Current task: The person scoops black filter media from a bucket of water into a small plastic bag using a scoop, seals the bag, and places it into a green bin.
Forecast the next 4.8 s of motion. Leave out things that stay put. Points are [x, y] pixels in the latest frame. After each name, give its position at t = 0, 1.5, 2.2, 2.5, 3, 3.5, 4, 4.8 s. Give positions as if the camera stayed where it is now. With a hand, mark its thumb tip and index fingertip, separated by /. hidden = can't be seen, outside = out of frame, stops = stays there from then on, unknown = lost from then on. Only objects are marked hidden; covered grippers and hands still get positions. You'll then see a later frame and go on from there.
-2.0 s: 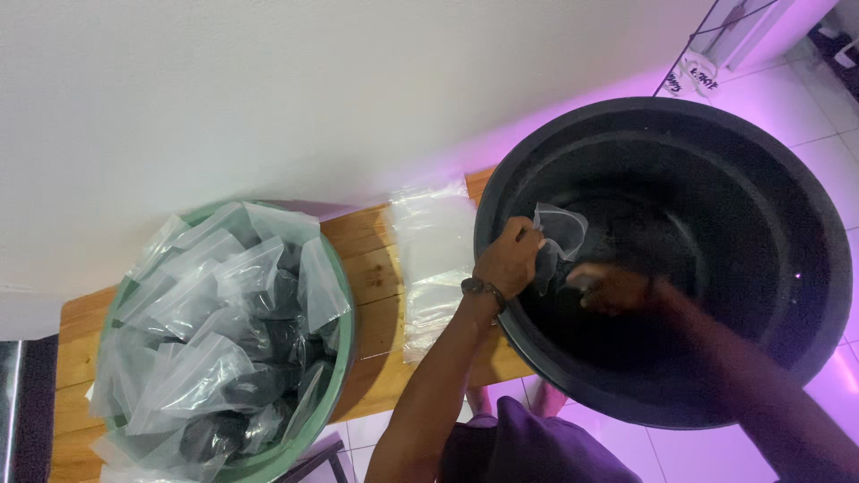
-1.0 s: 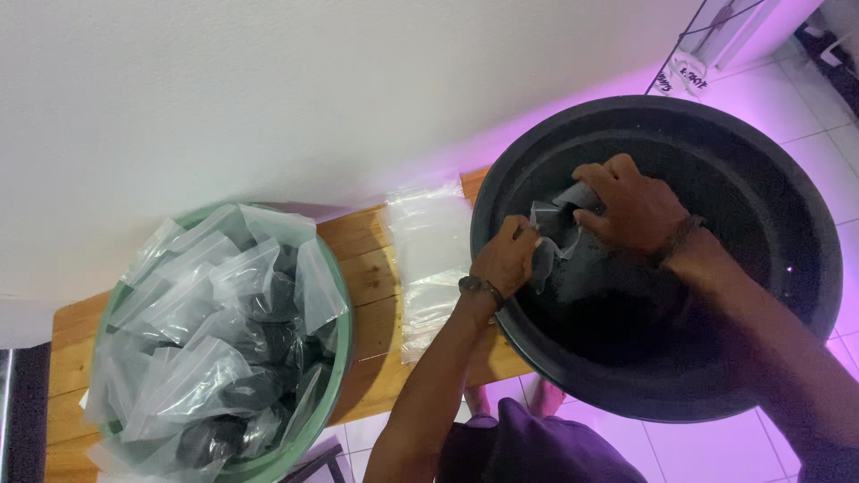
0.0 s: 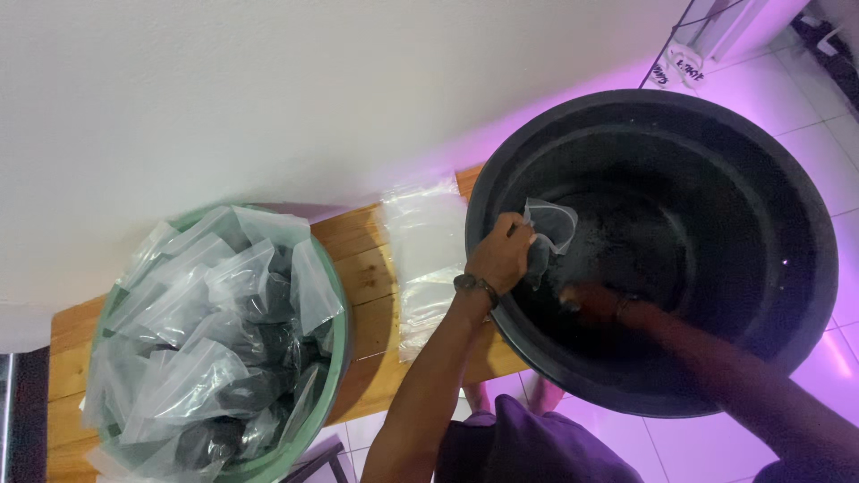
small translucent plastic scoop cup: [569, 303] [571, 190] [567, 311] [587, 280] [596, 258] [576, 201] [605, 224] [571, 291]
right hand: [564, 299]/[560, 286] [584, 207]/[576, 177] [557, 329]/[551, 312] [575, 293]/[572, 289] [596, 277]/[590, 252] [571, 225]/[576, 186] [612, 244]/[615, 211] [584, 323]/[560, 283]

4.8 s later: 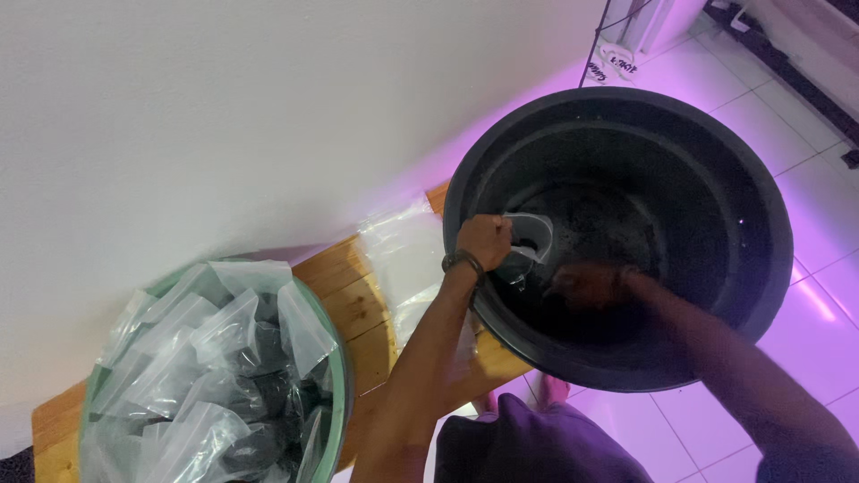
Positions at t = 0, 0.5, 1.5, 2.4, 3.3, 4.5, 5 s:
small translucent plastic scoop cup: [558, 284] [560, 199] [561, 227] hidden [543, 185] [540, 283] [562, 205]
clear zip bag with black filter media: [525, 248] [525, 239] [520, 204] [517, 217] [523, 231] stops
left hand: [508, 234]/[509, 236] [503, 225]/[508, 221] [493, 188]/[501, 177] [485, 200]/[500, 181] [498, 220]/[501, 209] stops
right hand: [577, 313]/[546, 278] [552, 214]/[561, 184] [569, 237]/[567, 209] [537, 276]/[537, 263] [541, 206]/[547, 169] [541, 304]/[524, 291] [560, 216]/[555, 193]

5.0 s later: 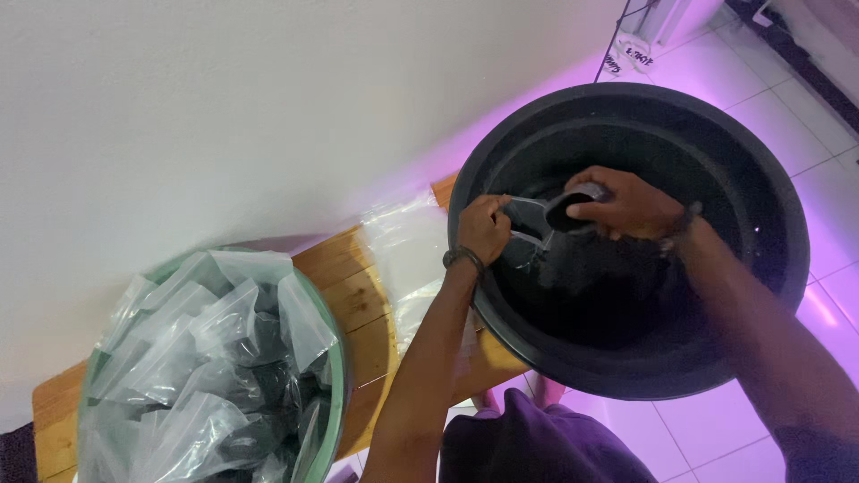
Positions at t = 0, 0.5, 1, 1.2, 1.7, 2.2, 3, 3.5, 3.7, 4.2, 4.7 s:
small translucent plastic scoop cup: [574, 208] [541, 186] [588, 250] [559, 290] [580, 245] [536, 212] [565, 224] [581, 231] [577, 198] [541, 192] [582, 276]
right hand: [572, 220]/[568, 195] [545, 204]/[545, 169] [588, 251]/[593, 236] [573, 278]/[570, 263] [585, 265]/[574, 245] [541, 230]/[536, 193] [572, 284]/[584, 281] [588, 241]/[582, 222] [572, 210]/[575, 186] [539, 209]/[546, 176] [585, 263]/[595, 240]

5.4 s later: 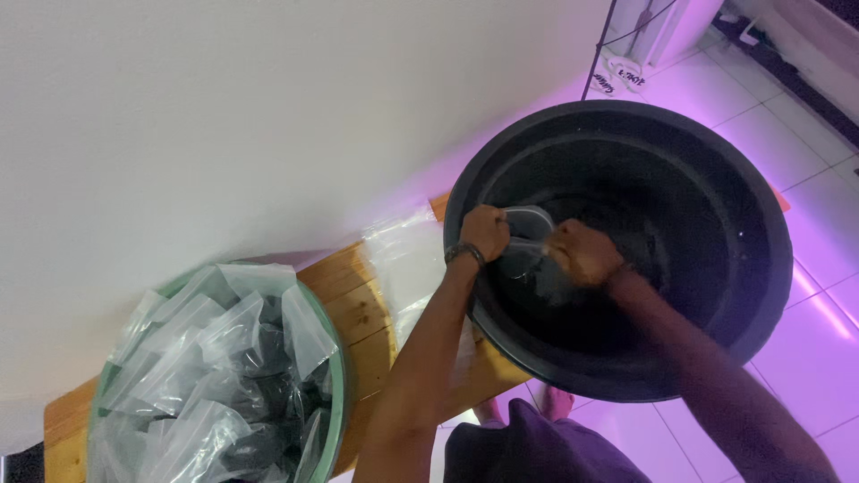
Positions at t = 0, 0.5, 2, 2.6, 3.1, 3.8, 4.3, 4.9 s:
clear zip bag with black filter media: [525, 241] [557, 260] [567, 254] [568, 263] [570, 263] [563, 261] [576, 263] [570, 263]
left hand: [504, 224]/[505, 220] [531, 257]/[527, 253] [545, 234]/[536, 236] [562, 247]/[554, 242] [568, 252]/[565, 244] [529, 236]/[525, 225] [558, 249]/[557, 247] [558, 264]/[539, 247]
right hand: [542, 258]/[545, 252] [584, 255]/[586, 244] [594, 239]/[591, 243] [587, 247]/[593, 238] [571, 250]/[575, 241] [585, 247]/[587, 241] [605, 251]/[609, 243] [600, 268]/[603, 265]

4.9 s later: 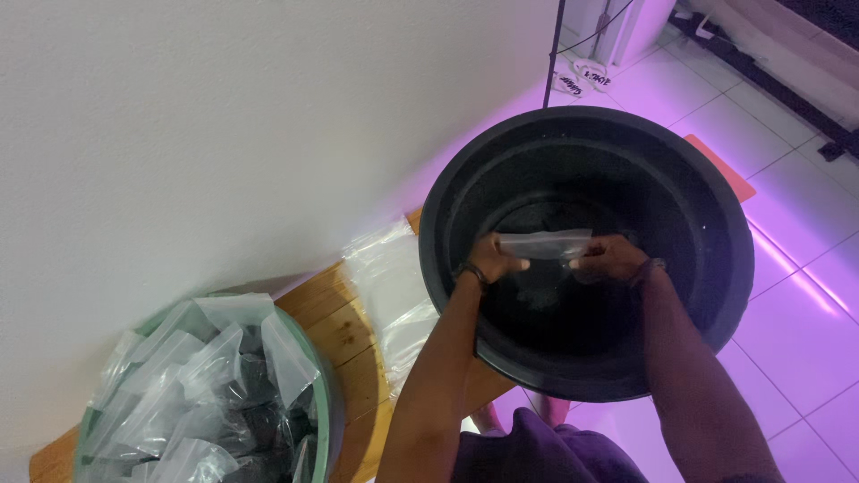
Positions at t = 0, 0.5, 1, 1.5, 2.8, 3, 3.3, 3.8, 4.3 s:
clear zip bag with black filter media: [544, 263] [542, 260] [540, 259] [539, 257] [423, 233] [346, 282] [247, 372] [248, 427] [256, 423]
left hand: [531, 266]/[513, 250] [522, 260]/[512, 258] [522, 256]/[509, 255] [518, 257]/[511, 255] [365, 247]/[379, 251] [277, 315]/[297, 313] [156, 435]/[174, 435] [207, 470]/[221, 481] [209, 465]/[178, 470]
right hand: [573, 266]/[576, 262] [573, 259]/[578, 267] [571, 258]/[573, 263] [568, 258]/[570, 264] [446, 176]/[446, 190] [360, 223]/[365, 238] [246, 316]/[250, 320] [222, 401]/[243, 399] [228, 406]/[242, 395]

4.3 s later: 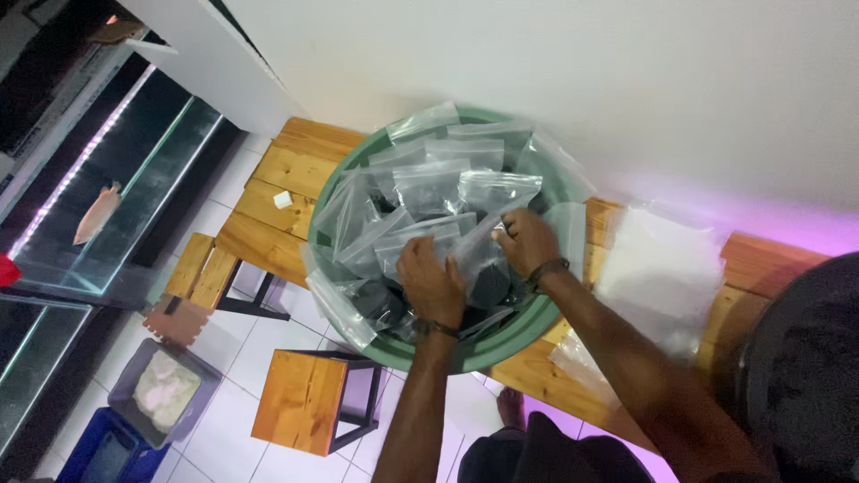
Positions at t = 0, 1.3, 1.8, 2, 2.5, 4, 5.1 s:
empty clear zip bag: hidden hidden hidden hidden [749, 291] [694, 262] outside
left hand: [452, 261]/[437, 243] [756, 359]/[755, 348] [842, 416]/[821, 407] [848, 420]/[825, 408] [752, 337]/[749, 334] [720, 287]/[675, 247] outside
right hand: [495, 236]/[513, 240] [774, 341]/[786, 332] [846, 389]/[853, 395] [858, 405]/outside [846, 405]/[847, 397] outside outside

